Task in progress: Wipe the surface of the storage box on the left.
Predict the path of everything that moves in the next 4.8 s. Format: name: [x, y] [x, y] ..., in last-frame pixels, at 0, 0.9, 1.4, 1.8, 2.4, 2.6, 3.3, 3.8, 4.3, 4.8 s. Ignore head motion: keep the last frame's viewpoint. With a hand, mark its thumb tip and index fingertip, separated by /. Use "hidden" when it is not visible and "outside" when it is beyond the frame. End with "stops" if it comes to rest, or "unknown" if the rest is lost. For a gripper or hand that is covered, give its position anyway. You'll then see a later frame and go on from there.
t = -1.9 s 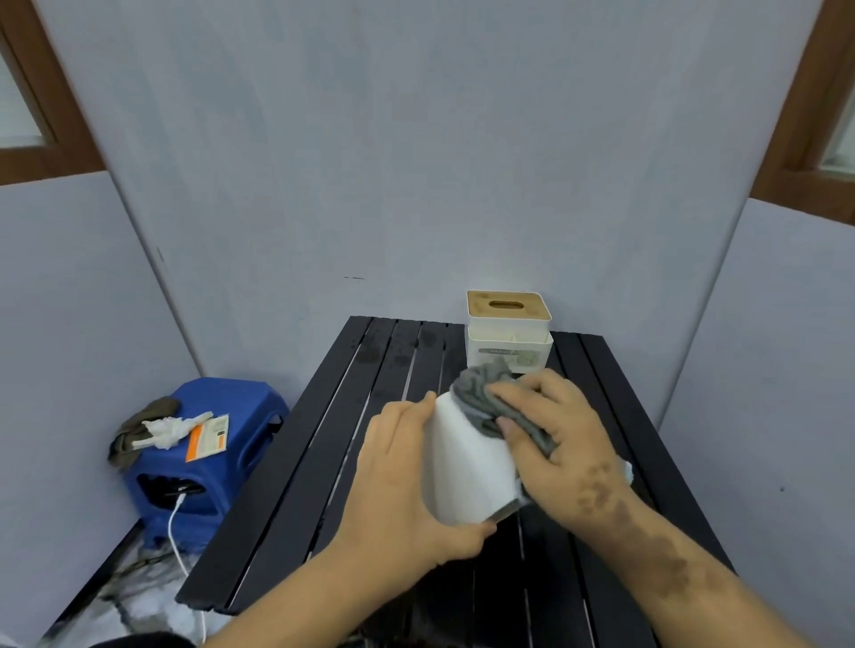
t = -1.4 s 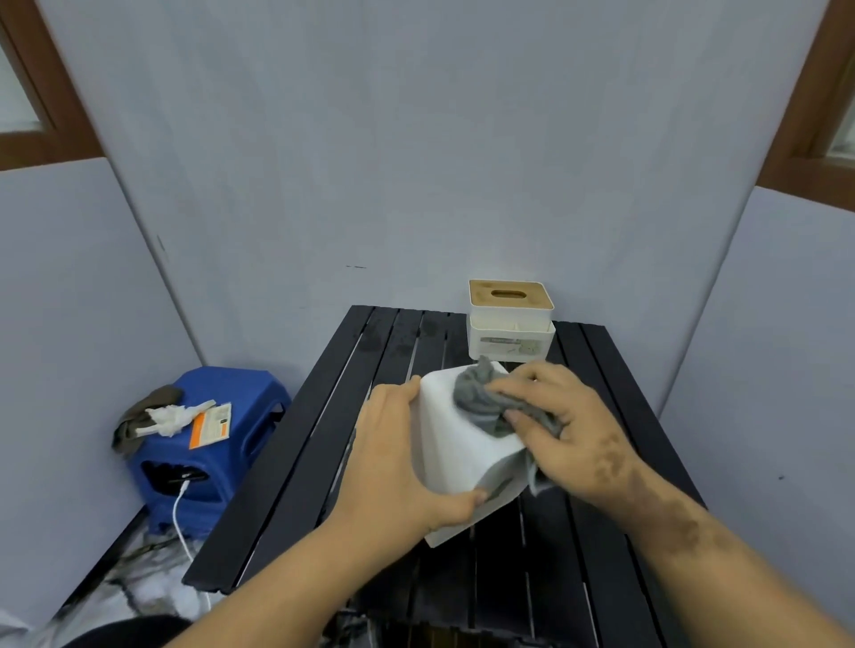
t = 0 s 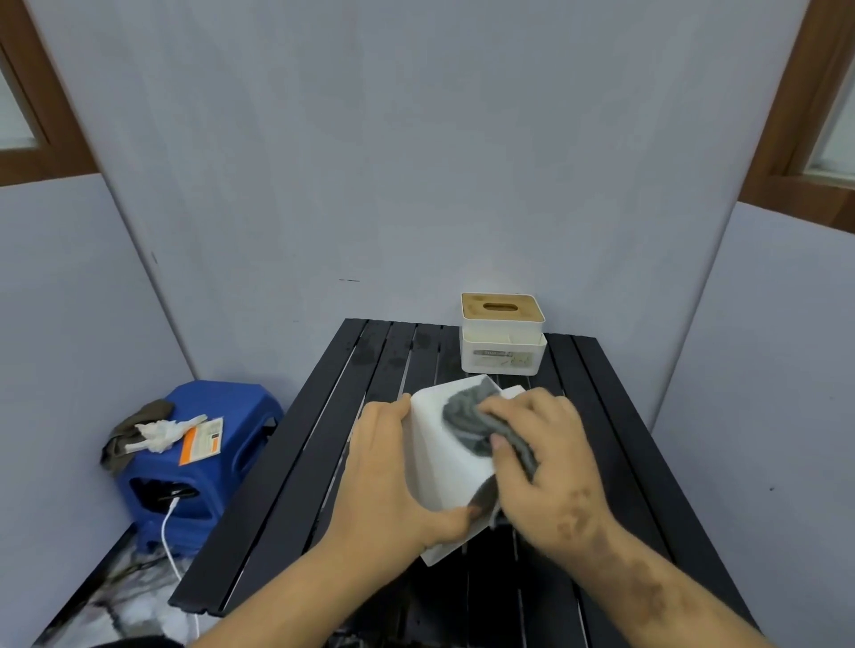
white storage box with wooden lid: [461, 461] [469, 462] [496, 454] [483, 454] [476, 460] [477, 460] [458, 455] [449, 452] [462, 457] [449, 451]
gray cleaning cloth: [481, 422] [536, 437] [559, 421] [533, 403] [530, 415] [548, 425] [519, 413] [491, 405] [529, 398] [496, 428]
left hand: [489, 514]/[436, 409] [482, 515]/[425, 410] [499, 541]/[445, 400] [497, 538]/[442, 402] [488, 523]/[438, 406] [487, 522]/[437, 407] [461, 465]/[407, 387] [453, 453]/[405, 385] [427, 427]/[395, 410] [418, 420]/[392, 428]
right hand: [499, 435]/[480, 403] [541, 419]/[528, 417] [561, 408]/[543, 389] [537, 413]/[527, 393] [536, 423]/[521, 405] [546, 417]/[535, 399] [520, 421]/[514, 392] [496, 418]/[485, 388] [521, 412]/[525, 376] [505, 459]/[493, 426]

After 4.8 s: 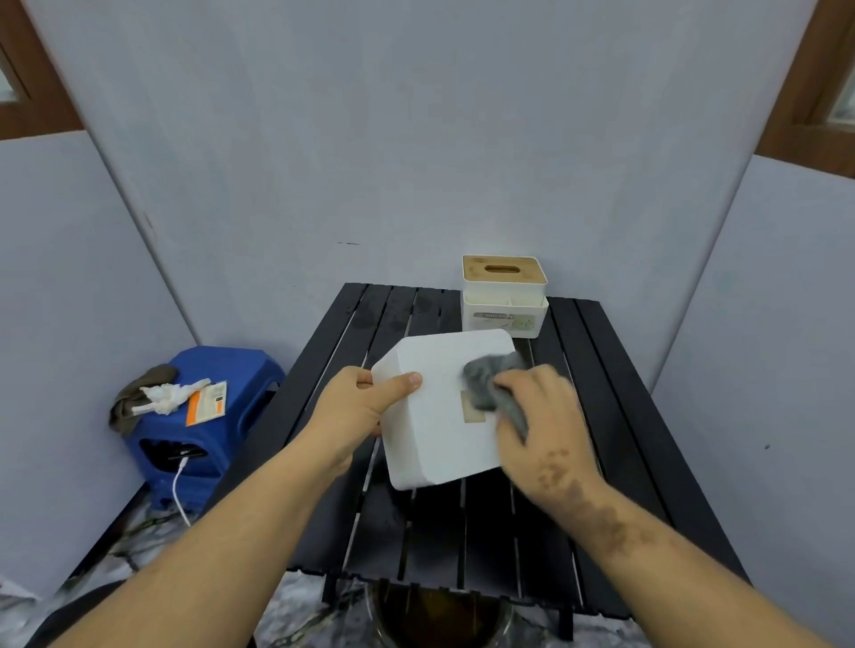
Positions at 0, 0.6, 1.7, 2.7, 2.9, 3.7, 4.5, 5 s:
white storage box with wooden lid: [448, 408] [462, 396] [459, 400] [466, 417] [453, 422] [462, 416] stops
gray cleaning cloth: [494, 385] [477, 459] [463, 391] [519, 339] [441, 376] [520, 353] [543, 354] [534, 369]
left hand: [417, 376]/[392, 387] [436, 380]/[401, 370] [429, 380]/[402, 387] [444, 399]/[404, 386] [440, 408]/[404, 387] [442, 406]/[399, 379] [460, 442]/[406, 364] [466, 459]/[414, 363]
right hand: [503, 415]/[492, 383] [509, 479]/[479, 461] [472, 425]/[461, 392] [531, 365]/[518, 329] [463, 408]/[432, 369] [534, 379]/[523, 347] [545, 357]/[543, 324] [541, 374]/[527, 343]

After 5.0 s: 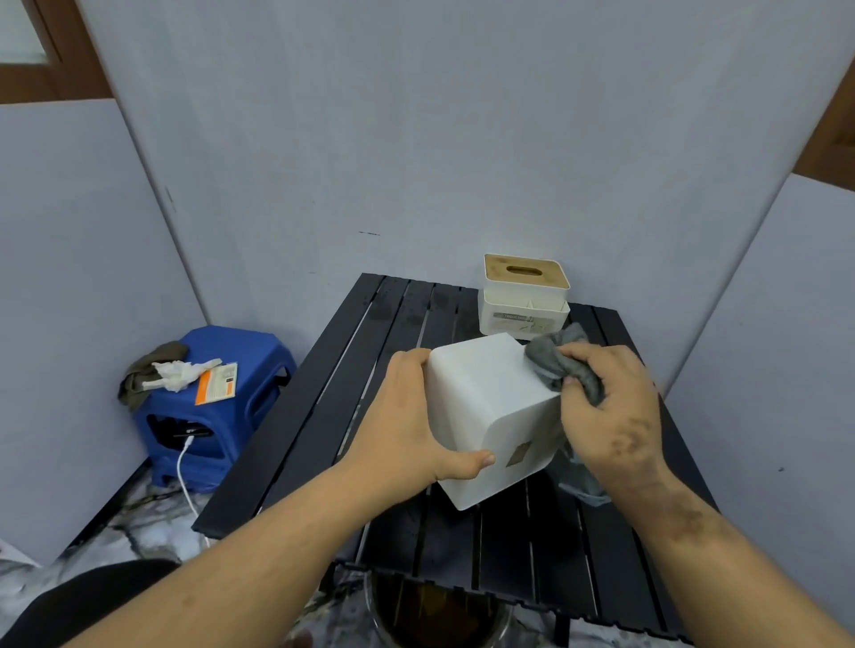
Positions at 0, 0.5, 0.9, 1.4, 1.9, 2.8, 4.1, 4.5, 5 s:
white storage box with wooden lid: [493, 417] [500, 412] [500, 411] [501, 398] [495, 411] [459, 426] [452, 419] [471, 436] [495, 451]
gray cleaning cloth: [564, 374] [571, 380] [560, 373] [591, 440] [594, 468] [575, 496] [545, 494] [565, 446] [525, 388]
left hand: [494, 460]/[445, 359] [499, 462]/[452, 361] [499, 476]/[458, 365] [456, 454]/[444, 332] [453, 471]/[442, 349] [418, 463]/[414, 338] [436, 407]/[401, 357] [439, 413]/[425, 365] [478, 427]/[462, 368]
right hand: [571, 379]/[558, 347] [574, 373]/[558, 350] [560, 366]/[550, 339] [570, 392]/[581, 361] [572, 427]/[588, 399] [543, 447]/[549, 422] [509, 458]/[533, 435] [546, 422]/[552, 393] [522, 401]/[506, 376]

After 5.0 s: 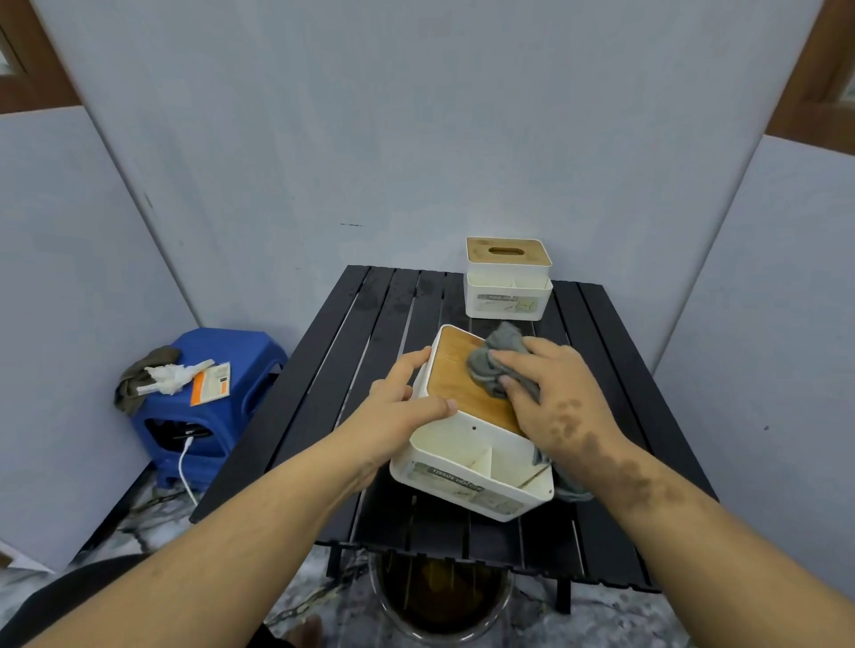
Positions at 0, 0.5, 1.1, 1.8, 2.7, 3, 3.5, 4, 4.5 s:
white storage box with wooden lid: [476, 425] [475, 443] [472, 437] [466, 442] [428, 388] [430, 398] stops
gray cleaning cloth: [504, 363] [450, 354] [561, 424] [544, 488] [503, 416] [504, 409] [483, 363] [522, 363] [578, 441]
left hand: [455, 402]/[441, 349] [456, 407]/[447, 357] [448, 414]/[426, 358] [445, 469]/[420, 381] [399, 367]/[387, 331] [395, 378]/[387, 339] [404, 380]/[390, 339] [401, 381]/[387, 341] [394, 382]/[384, 342]
right hand: [501, 376]/[485, 353] [454, 374]/[432, 360] [532, 384]/[517, 366] [496, 533]/[536, 408] [469, 426]/[492, 346] [491, 388]/[490, 356] [494, 392]/[476, 374] [524, 393]/[508, 364] [576, 445]/[555, 432]

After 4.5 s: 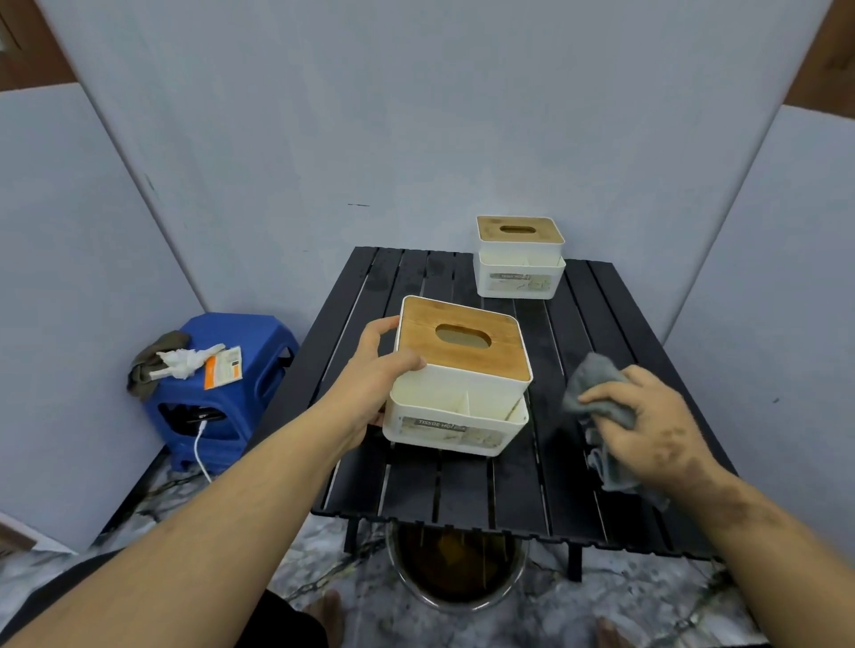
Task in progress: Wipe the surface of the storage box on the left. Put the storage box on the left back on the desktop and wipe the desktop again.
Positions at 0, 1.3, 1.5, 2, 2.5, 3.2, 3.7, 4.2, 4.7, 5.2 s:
white storage box with wooden lid: [458, 377] [426, 320] [396, 264] [388, 243] [396, 243] stops
gray cleaning cloth: [601, 414] [502, 366] [461, 295] [433, 261] [436, 263] [601, 367] [610, 407] [425, 452] [550, 326] [377, 468]
left hand: [417, 359]/[405, 320] [414, 372]/[383, 276] [382, 307]/[358, 234] [378, 269]/[367, 226] [384, 262]/[363, 235] [363, 393]/[366, 368] [338, 443]/[329, 412] [332, 442]/[331, 411] [333, 441]/[333, 411] [325, 442]/[329, 407]
right hand: [597, 418]/[578, 406] [460, 380]/[494, 294] [424, 312]/[448, 236] [405, 267]/[423, 213] [413, 265]/[434, 219] [590, 361]/[573, 322] [607, 416]/[615, 400] [465, 489]/[431, 423] [551, 328]/[552, 320] [420, 496]/[381, 449]

